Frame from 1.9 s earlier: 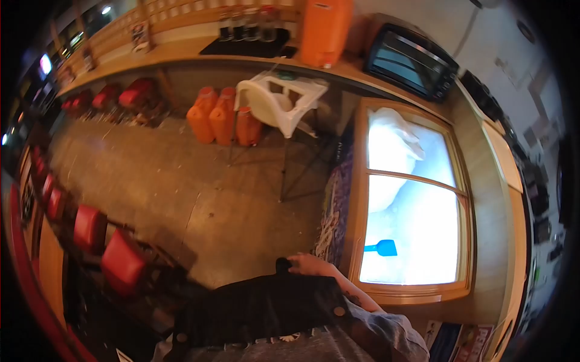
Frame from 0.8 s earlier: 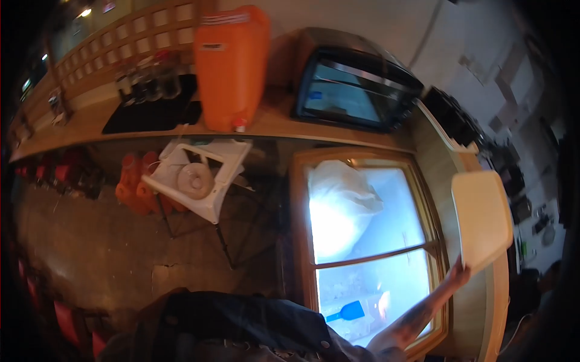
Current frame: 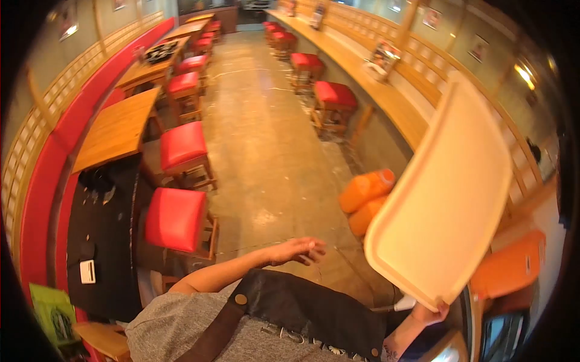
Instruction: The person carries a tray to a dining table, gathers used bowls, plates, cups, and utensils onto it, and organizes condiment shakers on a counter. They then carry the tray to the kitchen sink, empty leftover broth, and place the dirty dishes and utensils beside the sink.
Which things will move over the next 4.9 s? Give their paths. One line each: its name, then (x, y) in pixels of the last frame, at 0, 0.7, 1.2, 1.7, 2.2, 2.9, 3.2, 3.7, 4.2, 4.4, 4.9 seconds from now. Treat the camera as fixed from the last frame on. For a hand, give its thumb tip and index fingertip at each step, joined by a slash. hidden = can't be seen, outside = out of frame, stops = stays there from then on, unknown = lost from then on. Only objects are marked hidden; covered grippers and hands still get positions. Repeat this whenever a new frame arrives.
cream serving tray: (444, 199) (231, 70) (229, 41) (230, 33) (209, 32) (182, 38) (176, 42) (171, 46) stops
smaller black bowl: hidden (170, 47) (170, 47) (170, 47) (170, 47) (173, 44) (175, 39) stops
left hand: (316, 249)/(323, 250) (215, 90)/(218, 91) (221, 53)/(224, 54) (219, 39)/(220, 41) (187, 37)/(184, 41) (178, 40)/(176, 41) (180, 36)/(178, 38) (182, 36)/(178, 38) (168, 43)/(167, 45) (163, 45)/(161, 47) (168, 41)/(165, 43)
right hand: (440, 309)/(453, 283) (271, 76)/(265, 78) (246, 44)/(245, 46) (243, 34)/(242, 35) (219, 28)/(218, 29) (193, 31)/(191, 33) (189, 35)/(187, 38) stops

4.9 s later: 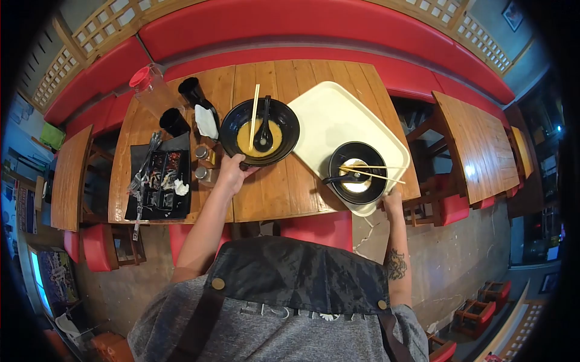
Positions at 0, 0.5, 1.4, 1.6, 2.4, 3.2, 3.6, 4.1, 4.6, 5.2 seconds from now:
cream serving tray: (346, 143) (311, 149) stops
smaller black bowl: (357, 173) (345, 173) (345, 176) (345, 176) (345, 176) (346, 176) (345, 178) (328, 177) (263, 161) (270, 156)
larger black bowl: (259, 131) (280, 151) stops
pair of wooden chopsticks: (370, 171) (357, 161) (356, 162) (356, 162) (347, 168) (320, 138) (294, 147) (296, 118) (309, 120) (306, 135)
pair of wooden chopsticks: (254, 117) (275, 143) (283, 147) (285, 141) (348, 165) (319, 133) (292, 146) (295, 115) (310, 116) (309, 131)
black soup spoon: (345, 178) (335, 188) (337, 189) (337, 189) (337, 189) (338, 186) (335, 192) (320, 187) (257, 170) (263, 165)
black soup spoon: (265, 127) (290, 144) (291, 158) (291, 158) (291, 158) (291, 158) (289, 158) (289, 133) (306, 126) (312, 156)
left hand: (244, 156)/(243, 143) (262, 172)/(263, 162) (253, 178)/(253, 175) (251, 180)/(251, 175) (293, 209)/(293, 208) (330, 188)/(331, 197) (324, 188)/(322, 176) (302, 188)/(310, 174) (239, 174)/(244, 165) (247, 163)/(249, 158)
right hand: (382, 195)/(385, 187) (380, 172)/(381, 164) (298, 133)/(297, 134) (308, 132)/(305, 134) (362, 161)/(360, 160) (337, 148)/(337, 146) (306, 144)/(305, 141) (313, 111)/(312, 110) (327, 127)/(330, 122) (314, 154)/(319, 146)

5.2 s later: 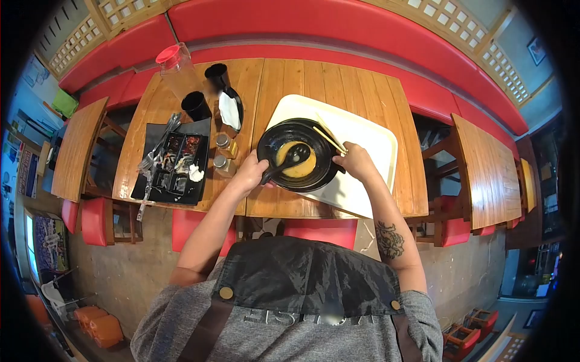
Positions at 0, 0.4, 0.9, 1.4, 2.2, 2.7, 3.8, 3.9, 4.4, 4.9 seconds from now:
smaller black bowl: (295, 156) (294, 154) (305, 156) (322, 156) stops
larger black bowl: (304, 155) (303, 155) (313, 157) (328, 155) stops
pair of wooden chopsticks: (333, 140) (353, 144) (384, 164) (380, 163) hidden hidden (376, 163) stops
pair of wooden chopsticks: (335, 137) (355, 141) (386, 164) (382, 162) hidden hidden (369, 161) stops
black soup spoon: (286, 163) (288, 160) (298, 161) (287, 172) stops
black soup spoon: (332, 161) (333, 179) (345, 183) (369, 180) hidden hidden hidden hidden hidden hidden
bunch of metal forks and spoons: (160, 144) (160, 144) (160, 144) (160, 144) (155, 154) (166, 158) (263, 111) (309, 117) (331, 157) (325, 159)
clear plastic wrapper: (144, 199) (144, 199) (144, 199) (144, 199) (144, 195) (151, 193) (148, 158) (147, 160) stops
left hand: (270, 158)/(273, 154) (266, 157)/(266, 149) (279, 152)/(281, 148) (277, 167)/(275, 154) (135, 206)/(135, 204) (141, 203)/(131, 194) (142, 180)/(140, 173) (142, 185)/(139, 173) (145, 186)/(131, 172) (145, 172)/(139, 170)
right hand: (337, 160)/(343, 153) (361, 159)/(361, 153) (383, 177)/(388, 169) (381, 179)/(387, 170) (151, 144)/(150, 140) (163, 148)/(161, 142) (274, 129)/(282, 126) (315, 140)/(325, 141) (348, 174)/(348, 169) (338, 175)/(340, 167)

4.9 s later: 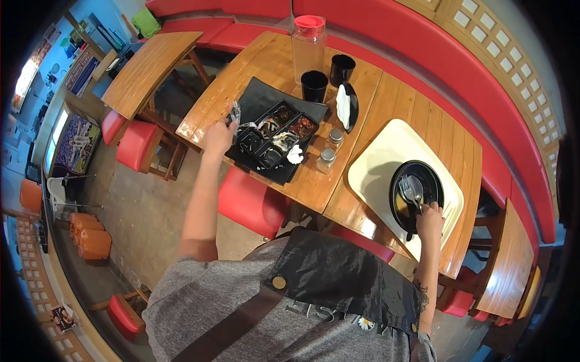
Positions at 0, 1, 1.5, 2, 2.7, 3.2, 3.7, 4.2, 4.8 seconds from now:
clear plastic wrapper: (235, 116) (308, 168) (406, 177) (443, 221) (438, 227) stops
crumpled white napkin: (295, 155) (294, 151) (405, 170) (445, 227) hidden hidden hidden hidden hidden
left hand: (235, 125)/(227, 120) (292, 162)/(297, 155) (415, 178)/(419, 167) (454, 229)/(451, 233) (265, 118)/(267, 116) (235, 120)/(230, 117) (253, 128)/(251, 125) (288, 164)/(281, 141) (285, 160)/(270, 129)
right hand: (419, 216)/(423, 210) (440, 214)/(448, 204) (483, 245)/(485, 241) (461, 232)/(454, 227) (460, 234)/(461, 228) (403, 222)/(400, 212) (342, 222)/(339, 214) (344, 223)/(343, 214) (357, 234)/(355, 227)

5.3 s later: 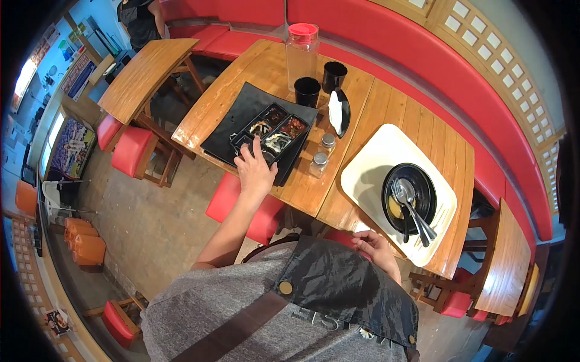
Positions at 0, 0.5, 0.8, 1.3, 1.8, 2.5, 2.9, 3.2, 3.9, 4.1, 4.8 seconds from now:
black divided sauce dish with red and white sauce: (282, 138) (287, 134) (277, 128) (262, 122) (263, 121) (392, 120) (438, 167) (441, 183) stops
black divided sauce dish with brown sauce: (260, 128) (260, 128) (260, 128) (268, 128) (269, 128) (395, 130) (436, 174) (437, 190) stops
left hand: (273, 166)/(256, 138) (290, 162)/(269, 133) (280, 154)/(257, 122) (261, 147)/(245, 115) (258, 149)/(251, 110) (371, 146)/(385, 99) (420, 165)/(445, 151) (425, 184)/(447, 172) (300, 133)/(299, 121) (216, 133)/(206, 126) (232, 154)/(231, 150)
right hand: (358, 242)/(356, 236) (351, 229)/(351, 223) (351, 228)/(353, 223) (351, 228)/(353, 224) (357, 233)/(357, 230) (380, 263)/(381, 258) (395, 273)/(395, 270) (398, 275)/(399, 272) (370, 254)/(367, 251) (356, 247)/(353, 244) (407, 231)/(402, 225)

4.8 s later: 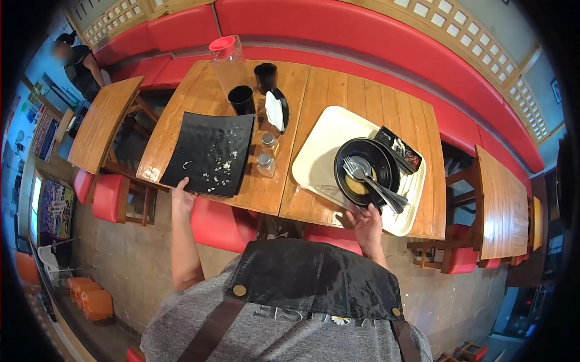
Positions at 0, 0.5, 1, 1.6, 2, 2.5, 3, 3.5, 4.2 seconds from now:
smaller black bowl: (363, 171) (363, 171) (363, 171) (363, 171) (363, 171) (363, 171) (365, 176) (391, 198) (397, 191)
larger black bowl: (369, 172) (369, 172) (369, 172) (369, 172) (369, 172) (368, 171) (371, 176) (396, 199) (402, 194)
black soup spoon: (374, 199) (374, 199) (374, 199) (374, 199) (374, 199) (373, 199) (369, 206) (388, 227) (394, 224)
bunch of metal forks and spoons: (372, 182) (372, 182) (372, 182) (372, 182) (372, 182) (372, 184) (371, 189) (393, 212) (401, 208)
black square plate: (210, 154) (208, 158) (208, 157) (207, 157) (207, 157) (202, 169) (189, 180) (309, 163) (341, 168)
left hand: (187, 177)/(187, 174) (189, 185)/(191, 180) (193, 184)/(195, 180) (195, 183)/(195, 180) (195, 183)/(193, 180) (188, 197)/(186, 190) (168, 217)/(161, 203) (286, 182)/(280, 168) (331, 185)/(327, 177)
right hand: (371, 205)/(365, 200) (345, 214)/(346, 206) (333, 207)/(331, 203) (409, 200)/(417, 198) (406, 183)/(407, 183) (390, 185)/(386, 191) (389, 201)/(388, 207) (407, 227)/(403, 229) (416, 225)/(411, 227)

